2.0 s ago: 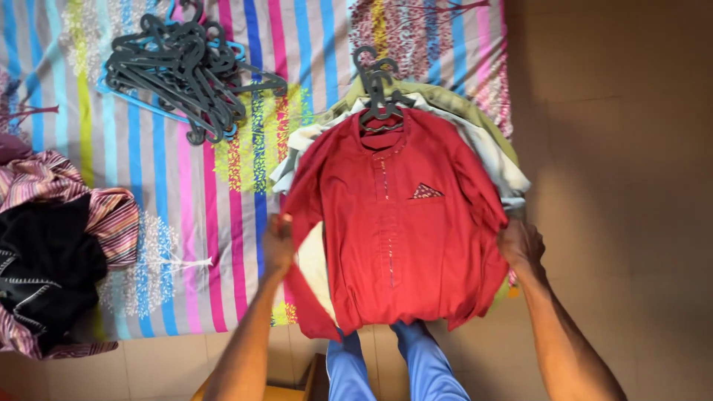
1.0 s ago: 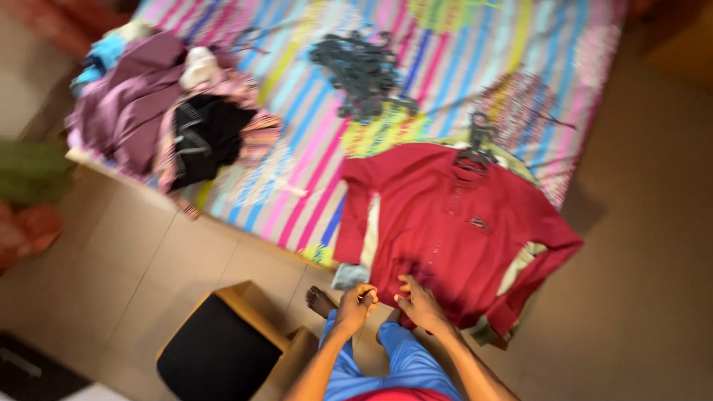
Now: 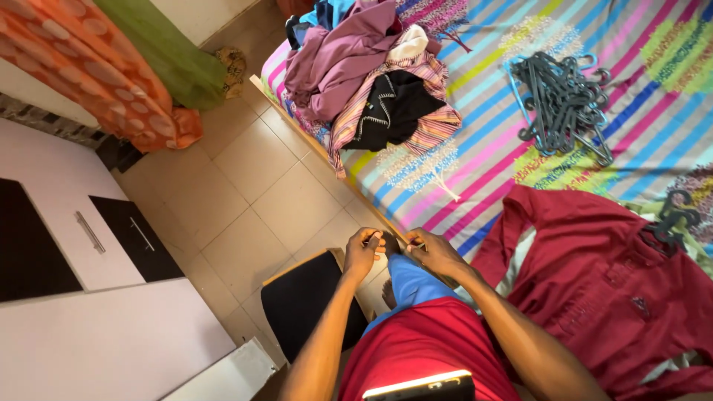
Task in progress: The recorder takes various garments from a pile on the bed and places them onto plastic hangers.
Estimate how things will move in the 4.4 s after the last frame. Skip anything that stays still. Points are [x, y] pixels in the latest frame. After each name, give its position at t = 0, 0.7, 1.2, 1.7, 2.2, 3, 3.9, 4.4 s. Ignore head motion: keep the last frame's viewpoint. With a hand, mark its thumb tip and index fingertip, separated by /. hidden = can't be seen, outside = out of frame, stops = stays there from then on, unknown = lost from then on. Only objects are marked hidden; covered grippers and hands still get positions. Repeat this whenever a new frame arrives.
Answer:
black collared shirt with white stitching: [392, 109] [392, 109] [392, 109] [392, 109] [392, 109] [423, 98] [421, 112] [410, 115]
gray plastic hanger: hidden hidden hidden [574, 117] [389, 136] [314, 91] [337, 76] [329, 72]
left hand: [378, 234]/[381, 233] [433, 170]/[434, 170] [496, 158]/[494, 159] [466, 151]/[466, 152] [380, 120]/[365, 120] [296, 90]/[287, 103] [314, 75]/[309, 85] [309, 70]/[301, 80]
right hand: [409, 249]/[409, 236] [466, 188]/[471, 181] [560, 182]/[563, 185] [575, 163]/[571, 167] [446, 170]/[443, 171] [401, 112]/[406, 97] [463, 110]/[463, 121] [449, 128]/[454, 139]

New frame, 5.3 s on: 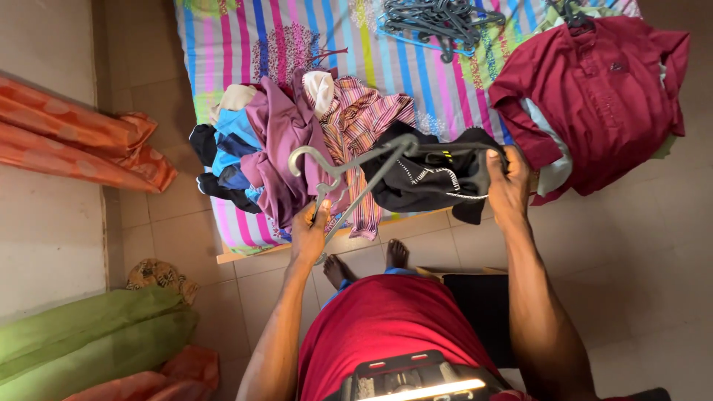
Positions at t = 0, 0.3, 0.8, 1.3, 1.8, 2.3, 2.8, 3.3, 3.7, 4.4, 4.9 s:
black collared shirt with white stitching: [435, 173] [437, 168] [424, 180] [428, 194] [428, 191] [425, 186] [438, 171] [439, 175] [426, 166] [431, 163] [421, 148]
gray plastic hanger: [351, 180] [394, 175] [417, 159] [421, 159] [430, 154] [423, 154] [437, 126] [460, 131] [457, 128] [446, 122] [429, 91]
left hand: [325, 202]/[325, 218] [364, 194]/[356, 207] [397, 171]/[379, 177] [405, 174]/[402, 173] [406, 165]/[401, 154] [389, 169]/[384, 173] [404, 159]/[380, 172] [345, 129]/[351, 122] [350, 96]/[343, 112] [402, 136]/[386, 134] [393, 101]/[389, 85]
right hand: [491, 150]/[490, 157] [482, 140]/[487, 144] [450, 148]/[458, 143] [453, 165]/[453, 160] [447, 162]/[472, 123] [437, 157]/[452, 130] [455, 130]/[493, 105] [472, 143]/[512, 117] [468, 141]/[504, 117] [459, 129]/[468, 104] [468, 107]/[479, 75]

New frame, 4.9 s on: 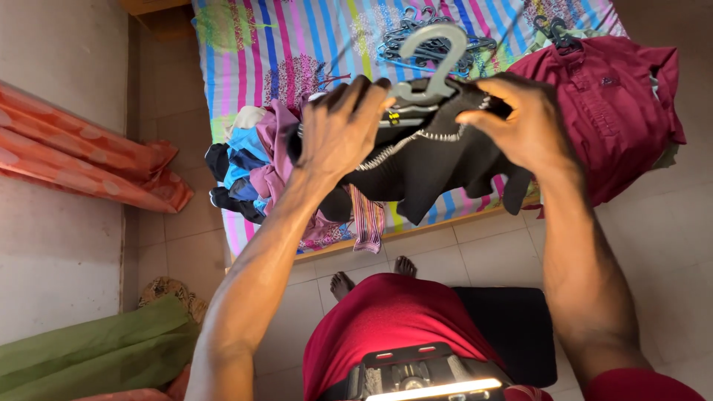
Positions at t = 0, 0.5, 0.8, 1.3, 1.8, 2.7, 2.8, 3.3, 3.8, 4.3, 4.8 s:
black collared shirt with white stitching: [418, 156] [411, 145] [414, 161] [409, 161] [410, 160] [424, 154] [424, 161] [407, 179] [430, 184] [517, 193] [586, 174]
gray plastic hanger: [421, 100] [395, 55] [401, 69] [411, 85] [414, 73] [431, 76] [429, 80] [425, 104] [447, 117] [553, 137] [669, 114]
left hand: [385, 107]/[381, 92] [333, 62]/[327, 42] [350, 67]/[341, 50] [373, 88]/[362, 75] [368, 82]/[331, 57] [392, 85]/[352, 36] [406, 92]/[388, 42] [400, 112]/[378, 98] [427, 120]/[402, 110] [493, 131]/[488, 114] [615, 91]/[599, 73]
right hand: [460, 118]/[471, 88] [533, 76]/[532, 72] [503, 108]/[517, 75] [474, 109]/[488, 103] [478, 106]/[494, 95] [509, 112]/[518, 95] [504, 116]/[512, 89] [471, 138]/[481, 102] [494, 157]/[510, 145] [614, 177]/[633, 166] outside

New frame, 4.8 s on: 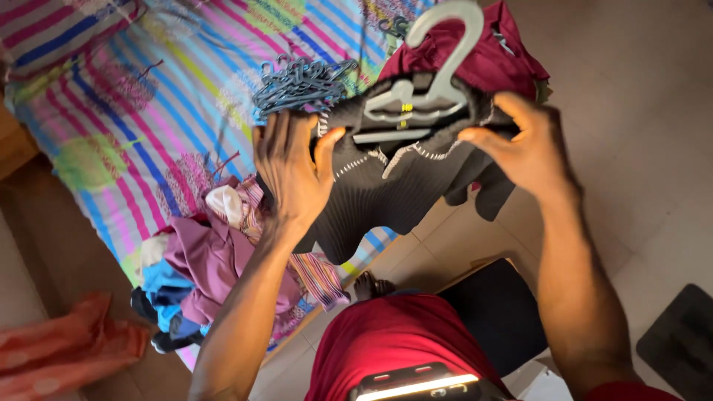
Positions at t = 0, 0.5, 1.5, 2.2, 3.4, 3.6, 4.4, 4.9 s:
black collared shirt with white stitching: [390, 184] [420, 149] [668, 69] outside [509, 69] [501, 73] stops
gray plastic hanger: [421, 98] [440, 53] outside outside [465, 26] stops
left hand: [341, 131]/[317, 124] [366, 55]/[343, 46] outside outside [501, 37]/[488, 35] [502, 113]/[493, 113] [454, 195]/[451, 196] [430, 182]/[427, 183]
right hand: [468, 130]/[492, 116] [538, 91]/[549, 77] outside outside outside [554, 55]/[554, 34] [470, 160]/[458, 157] [448, 178]/[439, 177]

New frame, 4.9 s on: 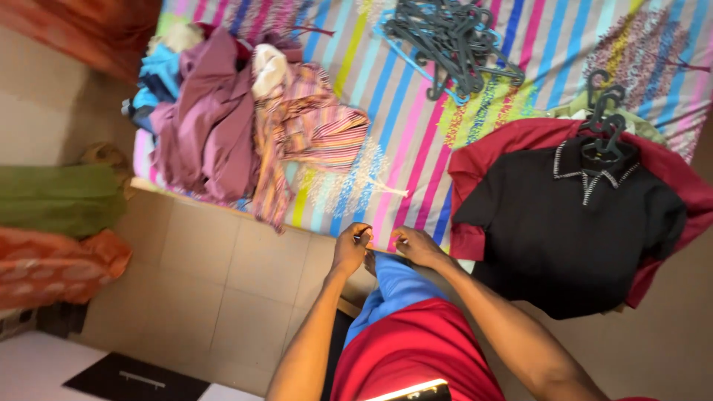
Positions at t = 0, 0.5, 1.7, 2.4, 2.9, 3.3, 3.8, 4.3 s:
gray plastic hanger: hidden hidden [438, 62] [303, 147] [288, 136] [294, 136] [295, 147] [276, 116]
mauve garment: [209, 117] [209, 117] [209, 117] [209, 117] [209, 117] [229, 100] [208, 95] [105, 91]
left hand: [369, 232]/[371, 229] [402, 165]/[400, 158] [386, 132]/[384, 125] [291, 153]/[299, 157] [244, 154]/[247, 159] [219, 141]/[196, 129] [191, 99]/[198, 105] [26, 39]/[41, 62]
right hand: [395, 243]/[393, 233] [436, 160]/[436, 153] [456, 105]/[458, 105] [342, 192]/[340, 181] [294, 163]/[289, 156] [284, 171]/[284, 168] [278, 181]/[280, 178] [259, 162]/[264, 156]

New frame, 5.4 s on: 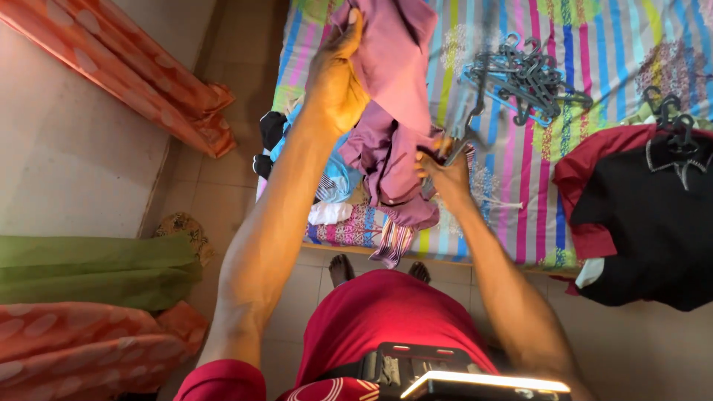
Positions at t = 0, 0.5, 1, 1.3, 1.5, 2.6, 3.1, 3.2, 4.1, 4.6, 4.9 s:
gray plastic hanger: [466, 117] [545, 65] [467, 89] [433, 141] [429, 150] [408, 83] [413, 84] [415, 90] [493, 8] [479, 3] [467, 46]
mauve garment: [390, 100] [401, 121] [399, 106] stops
light blue shirt with navy and striped panels: [332, 173] [332, 173] [332, 173] [332, 173] [327, 74] [282, 70] [287, 61] [293, 66] [327, 90] [345, 85] [332, 96]
left hand: [352, 18]/[371, 4] [371, 123]/[363, 119] [369, 158]/[364, 161] [378, 174]/[377, 166] [378, 170]/[373, 158] [299, 68]/[301, 44] [320, 48]/[310, 9] [322, 43]/outside [351, 142]/[350, 141] [376, 140]/[374, 92] [371, 119]/[339, 58]
right hand: [424, 155]/[443, 143] [468, 73]/[483, 65] [431, 128]/[435, 119] [409, 169]/[411, 168] [406, 175]/[408, 176] [370, 138]/[371, 129] [356, 131]/[368, 122] [345, 130]/[364, 117] [418, 20]/[425, 10] [460, 2]/outside [436, 83]/[434, 87]

